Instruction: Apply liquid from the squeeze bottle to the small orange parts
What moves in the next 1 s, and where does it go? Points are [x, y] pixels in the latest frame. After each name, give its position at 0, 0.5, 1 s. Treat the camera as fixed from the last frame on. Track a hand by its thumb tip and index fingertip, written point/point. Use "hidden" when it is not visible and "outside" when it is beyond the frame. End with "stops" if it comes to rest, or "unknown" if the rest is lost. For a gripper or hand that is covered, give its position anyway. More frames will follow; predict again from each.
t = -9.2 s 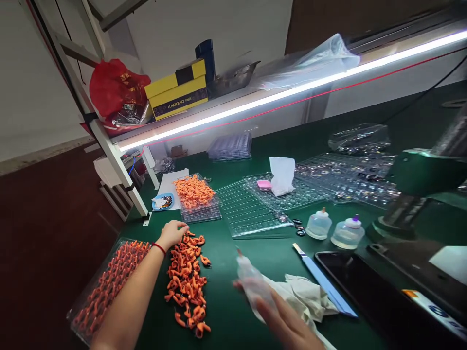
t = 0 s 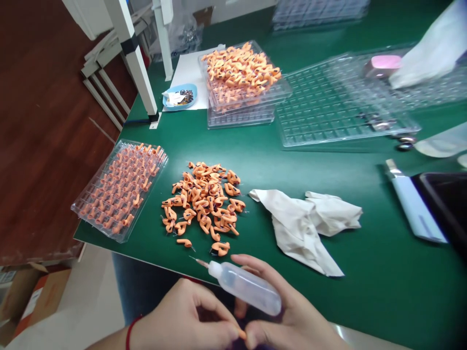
translucent squeeze bottle: [248, 288] [274, 284] [368, 269]
small orange plastic part: [242, 334] [239, 326] [236, 303]
left hand: [240, 337]/[251, 347] [246, 327]/[238, 333] [245, 301]/[231, 309]
right hand: [239, 336]/[232, 263] [256, 296]/[261, 255] [321, 257]/[341, 250]

